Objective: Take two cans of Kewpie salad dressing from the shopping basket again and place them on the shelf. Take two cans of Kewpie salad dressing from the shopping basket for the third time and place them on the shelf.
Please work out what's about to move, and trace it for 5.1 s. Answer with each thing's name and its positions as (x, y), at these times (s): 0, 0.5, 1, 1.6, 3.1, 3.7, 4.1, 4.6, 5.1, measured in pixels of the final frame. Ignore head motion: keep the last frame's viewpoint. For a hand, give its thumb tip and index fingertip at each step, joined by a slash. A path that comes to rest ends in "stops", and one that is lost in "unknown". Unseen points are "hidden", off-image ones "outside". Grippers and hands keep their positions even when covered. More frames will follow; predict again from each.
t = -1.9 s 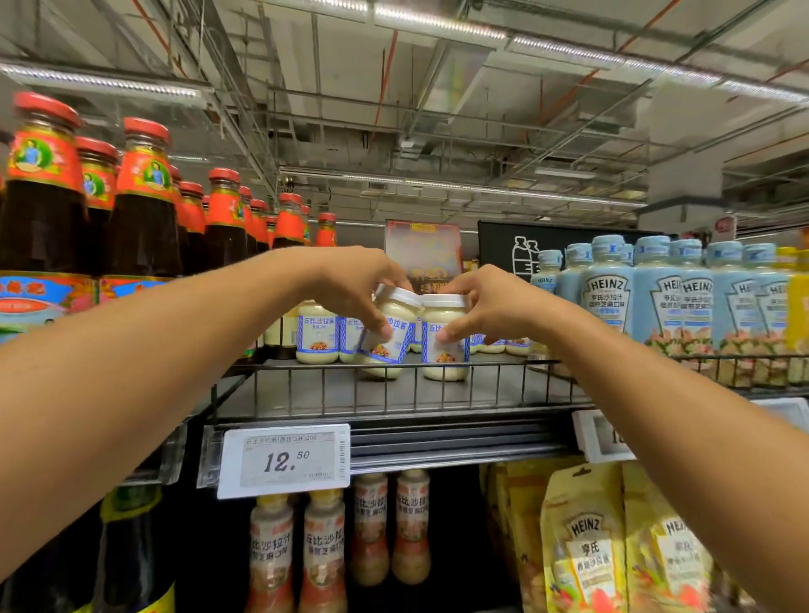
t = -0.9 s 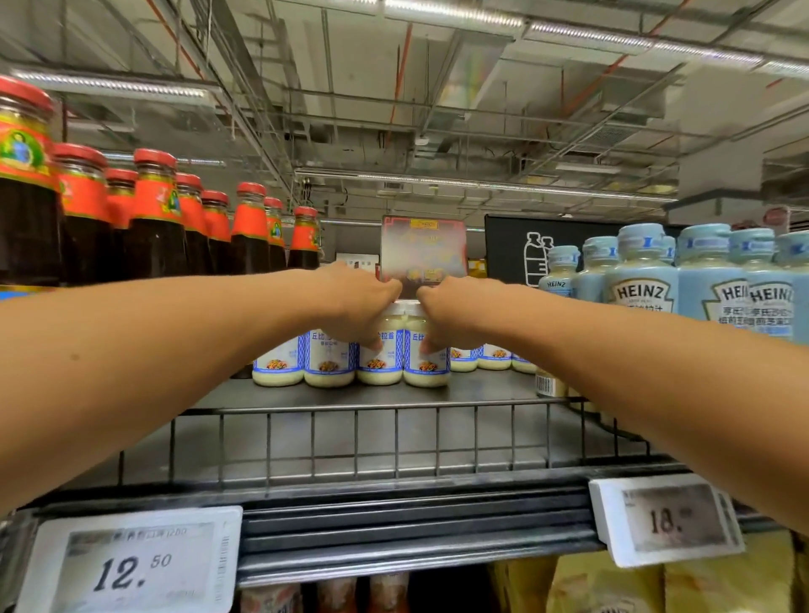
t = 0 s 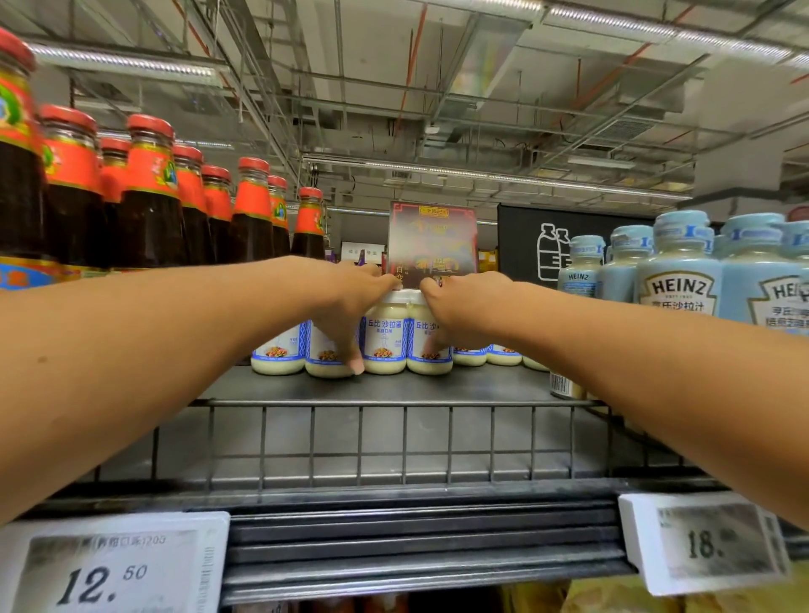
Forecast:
left hand: (357, 370)/(393, 281) (346, 370)/(394, 284) (348, 367)/(394, 283) (393, 315)/(407, 257) unknown
right hand: (422, 342)/(434, 292) (426, 348)/(435, 296) (422, 348)/(436, 296) (411, 316)/(428, 260) unknown

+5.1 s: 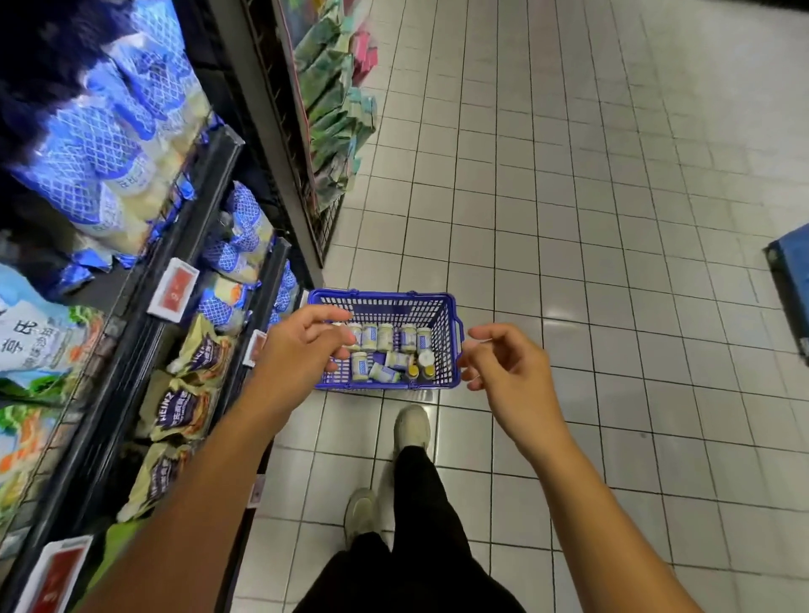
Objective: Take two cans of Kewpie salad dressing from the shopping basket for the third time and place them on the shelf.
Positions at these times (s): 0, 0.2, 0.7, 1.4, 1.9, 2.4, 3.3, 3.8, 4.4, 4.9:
Kewpie salad dressing jar with white lid: (359, 367) (359, 367) (359, 367) (359, 367) (357, 367) (356, 369) (370, 329) (368, 279) (356, 206) (282, 290)
Kewpie salad dressing jar with white lid: (398, 360) (398, 360) (398, 360) (398, 360) (391, 358) (391, 361) (404, 326) (414, 277) (411, 194) (339, 238)
left hand: (342, 329)/(348, 316) (358, 301)/(363, 290) (365, 294)/(370, 288) (359, 353)/(362, 354) (368, 363)/(346, 363) (367, 364)/(352, 361) (378, 327)/(376, 321) (379, 271)/(375, 271) (366, 187)/(358, 190) (277, 265)/(265, 260)
right hand: (469, 342)/(468, 337) (472, 308)/(470, 305) (448, 292)/(448, 293) (409, 346)/(412, 346) (394, 367)/(394, 350) (394, 369)/(392, 351) (395, 325)/(402, 322) (402, 272)/(406, 273) (402, 189)/(395, 199) (333, 250)/(315, 245)

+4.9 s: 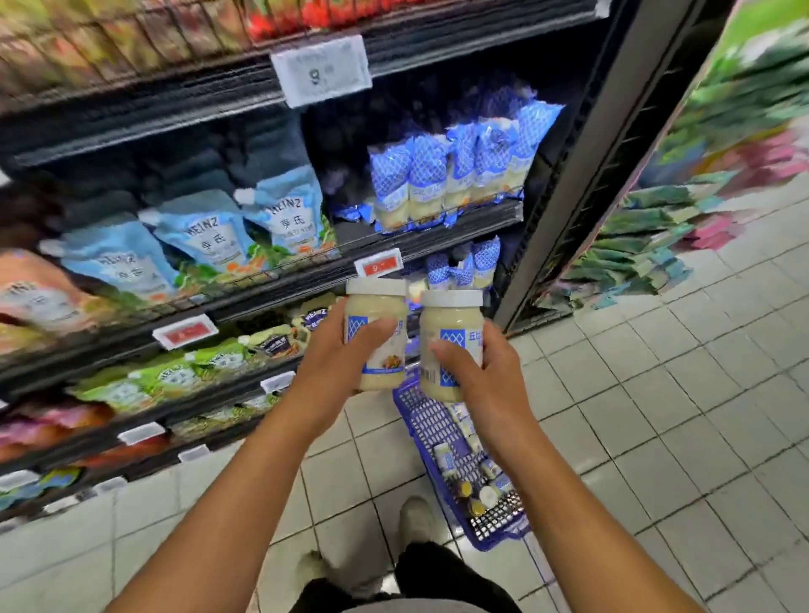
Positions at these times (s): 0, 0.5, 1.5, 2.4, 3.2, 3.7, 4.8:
Kewpie salad dressing jar with white lid: (375, 334) outside outside hidden hidden hidden hidden
Kewpie salad dressing jar with white lid: (451, 344) (86, 484) outside hidden hidden hidden hidden
left hand: (389, 318)/(392, 307) outside unknown
right hand: (433, 346)/(436, 330) (15, 528)/(66, 465) unknown

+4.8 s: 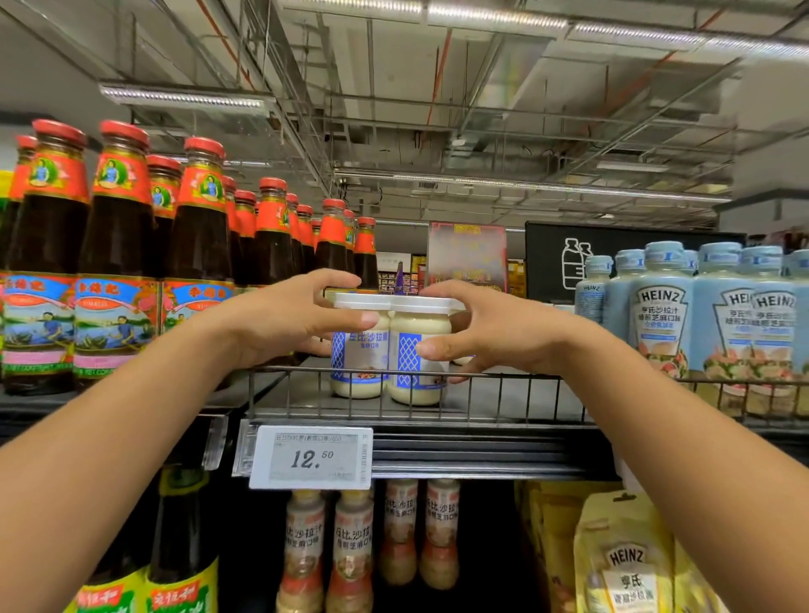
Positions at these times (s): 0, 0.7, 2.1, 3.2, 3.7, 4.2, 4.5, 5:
Kewpie salad dressing jar with white lid: (360, 345) (358, 344) (350, 331) (346, 331) (328, 339) (328, 339) (328, 339) hidden
Kewpie salad dressing jar with white lid: (418, 350) (414, 348) (391, 333) (388, 333) (365, 333) (365, 333) (365, 333) hidden
left hand: (374, 323)/(371, 286) (360, 342)/(368, 300) (346, 329)/(354, 297) (356, 315)/(347, 277) (382, 306)/(384, 270) (482, 327)/(490, 304) (691, 434)/(699, 402) unknown
right hand: (418, 356)/(411, 309) (427, 356)/(415, 303) (394, 341)/(411, 317) (401, 338)/(407, 284) (413, 330)/(427, 316) (503, 361)/(509, 348) (712, 461)/(711, 442) unknown

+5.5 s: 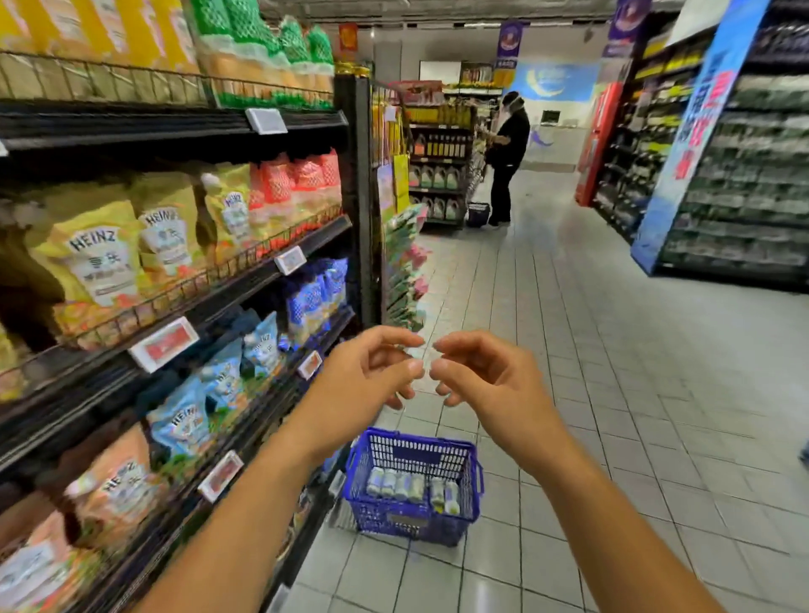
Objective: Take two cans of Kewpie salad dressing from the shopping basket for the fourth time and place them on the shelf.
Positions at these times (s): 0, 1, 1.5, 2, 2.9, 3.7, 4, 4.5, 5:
Kewpie salad dressing jar with white lid: (417, 488) (417, 488) (417, 488) (417, 488) (417, 488) (418, 488) (417, 489) (418, 481) (418, 452)
Kewpie salad dressing jar with white lid: (437, 493) (437, 493) (437, 493) (437, 493) (437, 493) (434, 489) (432, 492) (432, 488) (434, 456)
left hand: (416, 365)/(422, 347) (414, 327)/(420, 318) (420, 330)/(423, 322) (427, 352)/(428, 353) (417, 466)/(417, 466) (425, 491)/(410, 486) (423, 491)/(411, 488) (426, 482)/(413, 479) (427, 455)/(421, 455)
right hand: (432, 365)/(431, 352) (439, 333)/(440, 326) (445, 336)/(445, 331) (449, 358)/(448, 357) (436, 470)/(441, 471) (427, 490)/(439, 490) (426, 488)/(436, 492) (426, 480)/(433, 488) (426, 450)/(427, 455)

